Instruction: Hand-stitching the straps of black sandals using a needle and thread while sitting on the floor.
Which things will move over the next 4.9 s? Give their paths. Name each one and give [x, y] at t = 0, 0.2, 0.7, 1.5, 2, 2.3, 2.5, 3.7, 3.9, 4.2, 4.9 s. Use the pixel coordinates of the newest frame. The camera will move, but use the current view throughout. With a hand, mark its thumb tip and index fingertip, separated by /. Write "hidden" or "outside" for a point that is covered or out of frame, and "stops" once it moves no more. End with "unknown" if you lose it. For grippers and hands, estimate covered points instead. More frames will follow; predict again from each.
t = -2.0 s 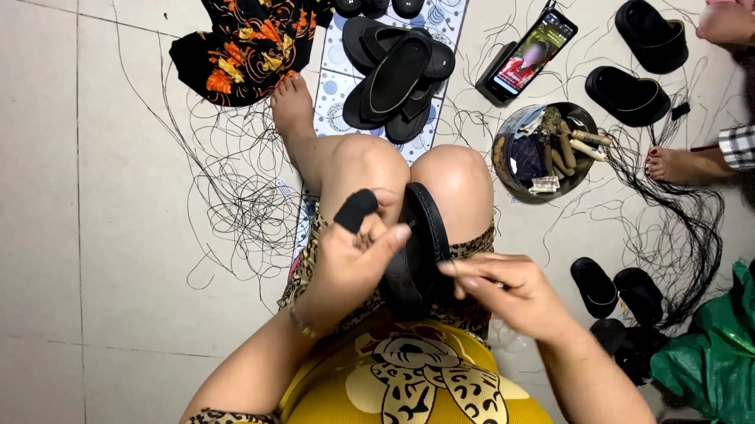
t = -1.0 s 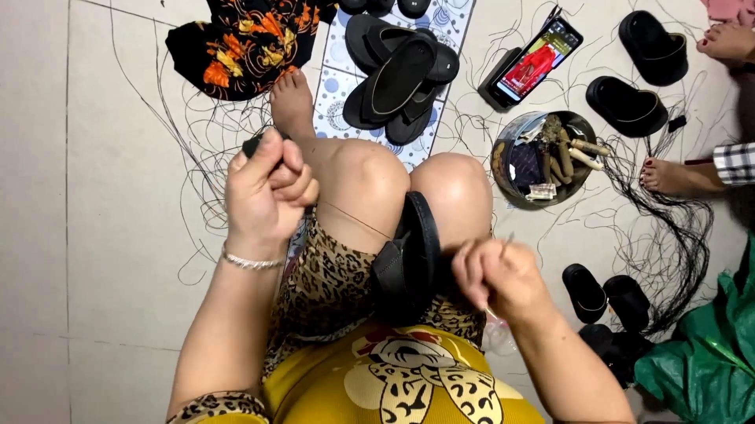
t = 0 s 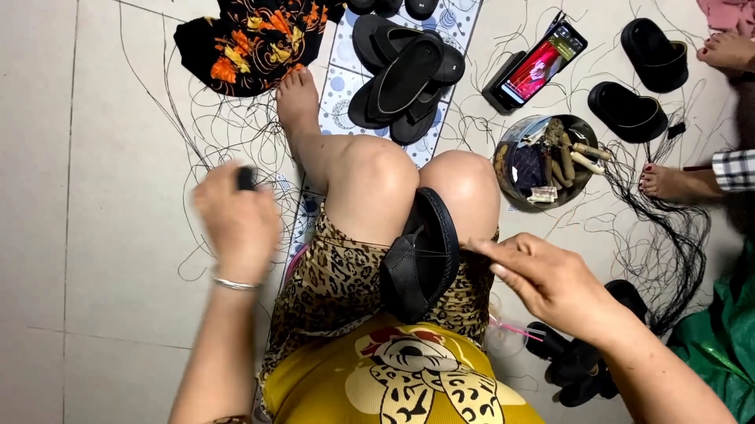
black flip-flop sandal: [420, 256] [422, 256] [436, 257] [431, 246] [436, 259] [439, 258] [435, 261] [423, 269] [419, 267] [434, 227] [428, 251]
wooden-handled stitching awl: [501, 258] [495, 259] [492, 264] [483, 267] [576, 277] [513, 288] [512, 296] [517, 286] [506, 266] [556, 281] [502, 250]
black thread strand: [366, 245] [431, 256] hidden hidden [501, 267] [473, 263] [475, 276] [372, 224] [364, 219] [365, 206] [432, 252]
left hand: [266, 189]/[255, 189] [416, 245]/[389, 207] [456, 280]/[438, 205] [440, 271]/[440, 271] [441, 265]/[441, 230] [426, 244]/[428, 232] [429, 236]/[433, 227] [262, 132]/[301, 148] [288, 138]/[307, 158] [457, 290]/[456, 256] [441, 269]/[411, 218]
right hand: [500, 270]/[475, 243] [497, 274]/[467, 252] [499, 295]/[470, 246] [467, 263]/[461, 250] [547, 280]/[524, 245] [503, 273]/[507, 297] [502, 293]/[498, 306] [488, 288]/[474, 290] [513, 244]/[509, 268] [525, 280]/[514, 265] [512, 271]/[473, 244]

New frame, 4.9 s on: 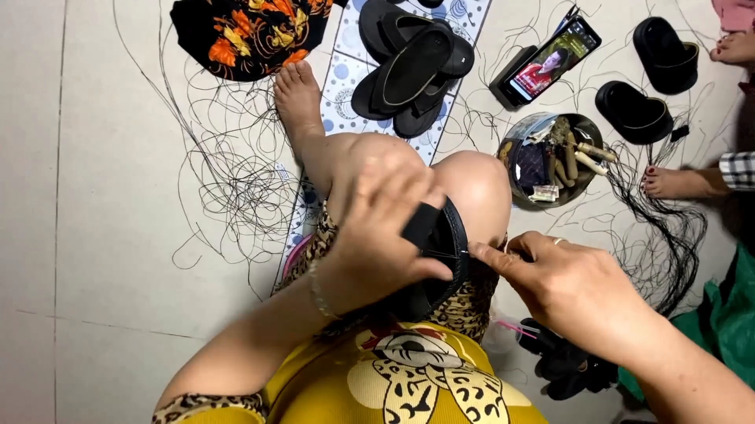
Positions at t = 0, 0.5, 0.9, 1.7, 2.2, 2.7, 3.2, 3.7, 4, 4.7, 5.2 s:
black flip-flop sandal: [436, 253] [438, 262] [441, 262] [443, 266] [432, 260] [438, 264] [447, 221] [431, 257] [447, 253] [449, 228] [452, 264]
wooden-handled stitching awl: [510, 256] [480, 256] [477, 258] [521, 304] [696, 175] [523, 288] [548, 266] [509, 258] [510, 255] [482, 253] [535, 271]
black thread strand: [439, 253] hidden hidden [480, 277] [475, 251] [391, 229] [378, 211] [372, 227] [344, 222] [377, 229] [359, 226]
left hand: [452, 273]/[421, 219] [451, 270]/[434, 243] [429, 256]/[437, 242] [435, 244]/[436, 234] [398, 264]/[368, 287] [307, 156]/[342, 177] [465, 283]/[462, 251] [287, 170]/[279, 165] [462, 277]/[447, 211] [465, 305]/[470, 287] [442, 255]/[450, 244]
right hand: [519, 277]/[481, 247] [474, 264]/[477, 241] [479, 266]/[476, 241] [502, 305]/[503, 322] [674, 153]/[674, 161] [489, 283]/[480, 290] [522, 272]/[506, 256] [515, 272]/[481, 247] [522, 276]/[481, 245] [489, 274]/[481, 235] [547, 283]/[505, 248]

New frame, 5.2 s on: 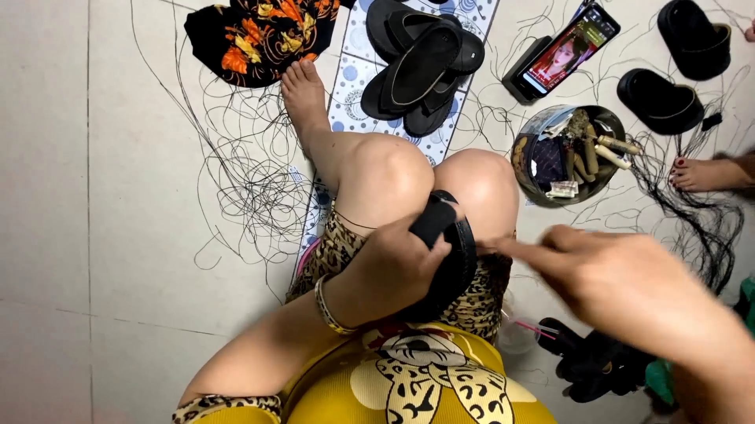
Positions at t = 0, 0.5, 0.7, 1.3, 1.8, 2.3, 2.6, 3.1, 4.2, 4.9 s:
black flip-flop sandal: [448, 257] [443, 251] [441, 254] [430, 258] [428, 259] [441, 266] [434, 247] [439, 248] [450, 254] [441, 260]
wooden-handled stitching awl: [537, 261] [517, 274] [517, 275] [733, 156] [519, 267] [547, 242] [540, 234] [505, 237] [476, 235] [519, 280]
black thread strand: [354, 221] [469, 245] [472, 251] [479, 240] [368, 226] [370, 189] [372, 219] [446, 240] hidden [473, 253]
left hand: [438, 248]/[446, 237] [444, 219]/[410, 260] [431, 215]/[422, 228] [388, 281]/[370, 290] [216, 161]/[248, 167] [463, 228]/[453, 209] [222, 177]/[230, 172] [445, 253]/[429, 191] [442, 254]/[446, 247] [429, 218]/[435, 209]
right hand: [549, 273]/[505, 238] [504, 241]/[509, 268] [499, 257]/[503, 280] [701, 145]/[707, 143] [484, 274]/[476, 273] [516, 238]/[504, 245] [519, 250]/[493, 215] [525, 254]/[482, 233] [495, 253]/[481, 239] [501, 252]/[507, 277]

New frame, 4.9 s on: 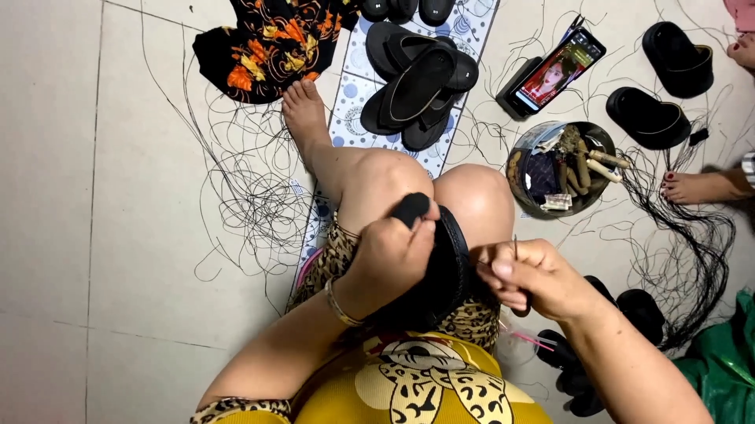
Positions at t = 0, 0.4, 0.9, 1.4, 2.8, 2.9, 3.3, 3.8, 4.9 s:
black flip-flop sandal: [441, 269] [437, 265] [430, 263] [422, 264] [427, 85] [402, 44] stops
black flip-flop sandal: [402, 9] [402, 9] [402, 9] [402, 9] [402, 9] [402, 9] [402, 9] [402, 9] outside
wooden-handled stitching awl: [518, 289] [550, 223] [510, 263] [513, 253] [539, 205] [528, 205] [507, 197] [448, 136] [418, 48]
black thread strand: [472, 261] [484, 220] [414, 220] [377, 224] hidden hidden hidden hidden hidden
left hand: [428, 227]/[434, 218] [429, 264]/[423, 258] [347, 212]/[392, 216] [299, 147]/[323, 174] [264, 297]/[277, 278] [265, 289]/[278, 272] [286, 254]/[300, 245] [268, 254]/[284, 255] [325, 78]/[323, 74]
right hand: [499, 261]/[506, 285] [524, 203]/[521, 203] [479, 265]/[464, 235] [520, 213]/[503, 237] [546, 161]/[569, 131] [532, 165]/[540, 143] [499, 168]/[500, 149] [453, 86]/[445, 80] outside/[431, 7]

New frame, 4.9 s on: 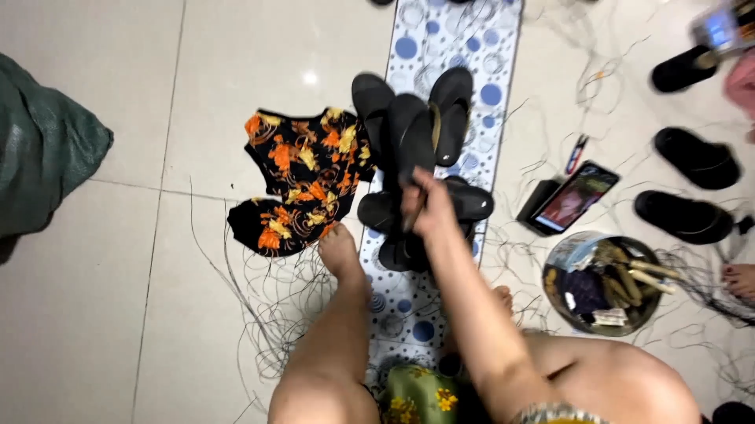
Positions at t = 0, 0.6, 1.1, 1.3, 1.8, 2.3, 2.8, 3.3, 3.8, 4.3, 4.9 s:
black flip-flop sandal: [412, 144] outside outside outside outside outside outside outside outside outside [495, 396]
wooden-handled stitching awl: [414, 210] outside outside outside outside outside outside outside outside stops
left hand: [339, 231]/[337, 227] outside outside outside outside outside outside outside outside [302, 344]/[284, 347] [310, 342]/[311, 337]
right hand: [414, 173]/[420, 179] outside outside outside outside outside outside outside outside outside outside

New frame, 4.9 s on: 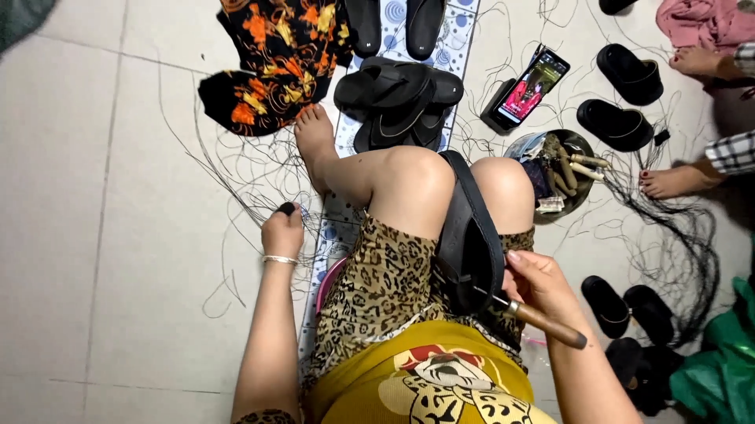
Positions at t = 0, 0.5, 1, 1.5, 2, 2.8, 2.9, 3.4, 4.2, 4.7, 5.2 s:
black flip-flop sandal: [470, 236] [461, 237] [461, 237] [461, 237] [463, 249] [456, 253] [458, 251] [464, 247] [458, 242] [452, 238] [448, 235]
wooden-handled stitching awl: [540, 320] [540, 320] [540, 320] [540, 320] [534, 338] [555, 345] [554, 342] [519, 333] [528, 327] [513, 311] [508, 310]
black thread strand: [265, 212] [306, 285] [401, 340] [436, 346] [451, 308] [493, 314] [487, 308] [417, 292] [418, 289] [417, 283] [418, 282]
left hand: [295, 215]/[295, 214] [363, 299]/[377, 288] [348, 329]/[360, 327] [423, 360]/[422, 362] [428, 332]/[437, 321] [426, 307]/[436, 297] [412, 302]/[426, 292] [372, 296]/[385, 287] [382, 295]/[390, 282] [400, 299]/[399, 286] [406, 298]/[399, 287]
right hand: [515, 256]/[502, 261] [583, 312]/[585, 299] [445, 350]/[438, 347] [454, 350]/[444, 342] [473, 321]/[472, 298] [537, 346]/[522, 314] [519, 337]/[514, 308] [477, 310]/[475, 308] [487, 308]/[483, 299] [482, 289]/[477, 297] [476, 291]/[471, 297]

